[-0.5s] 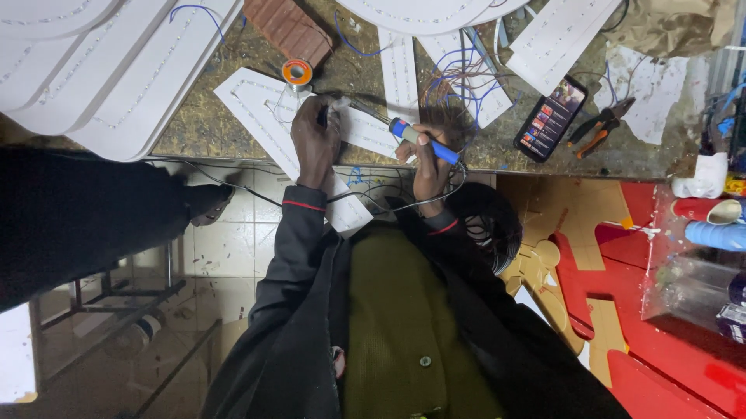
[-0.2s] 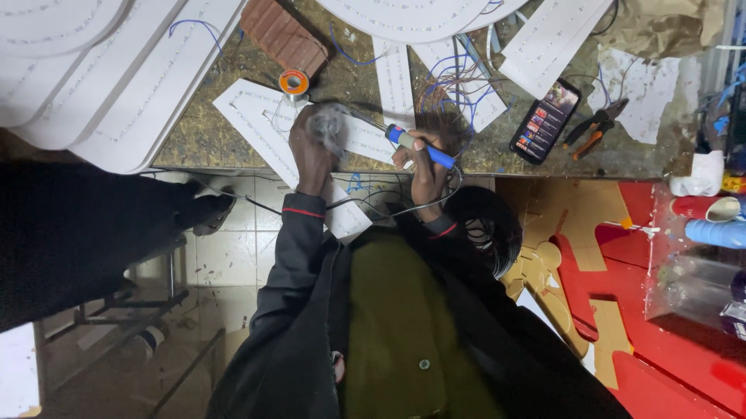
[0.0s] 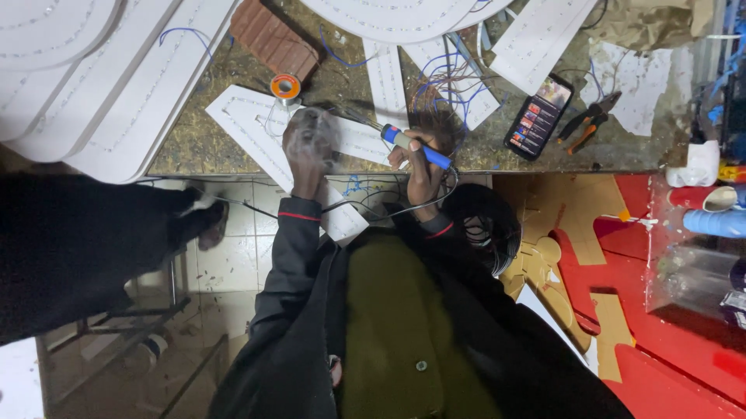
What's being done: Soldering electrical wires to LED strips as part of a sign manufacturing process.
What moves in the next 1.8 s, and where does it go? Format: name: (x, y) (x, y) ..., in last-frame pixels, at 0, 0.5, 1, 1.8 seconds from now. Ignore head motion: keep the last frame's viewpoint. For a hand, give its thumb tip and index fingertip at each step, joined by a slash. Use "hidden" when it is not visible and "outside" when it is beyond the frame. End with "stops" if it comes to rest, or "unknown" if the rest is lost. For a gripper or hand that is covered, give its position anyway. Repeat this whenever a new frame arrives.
blue-handled soldering iron: (402, 140) (398, 140) (404, 138) (445, 138)
left hand: (324, 124)/(323, 127) (323, 104)/(321, 117) (319, 112)/(320, 116) (341, 68)/(348, 68)
right hand: (414, 143)/(407, 132) (407, 142)/(400, 131) (415, 142)/(408, 131) (458, 145)/(449, 132)

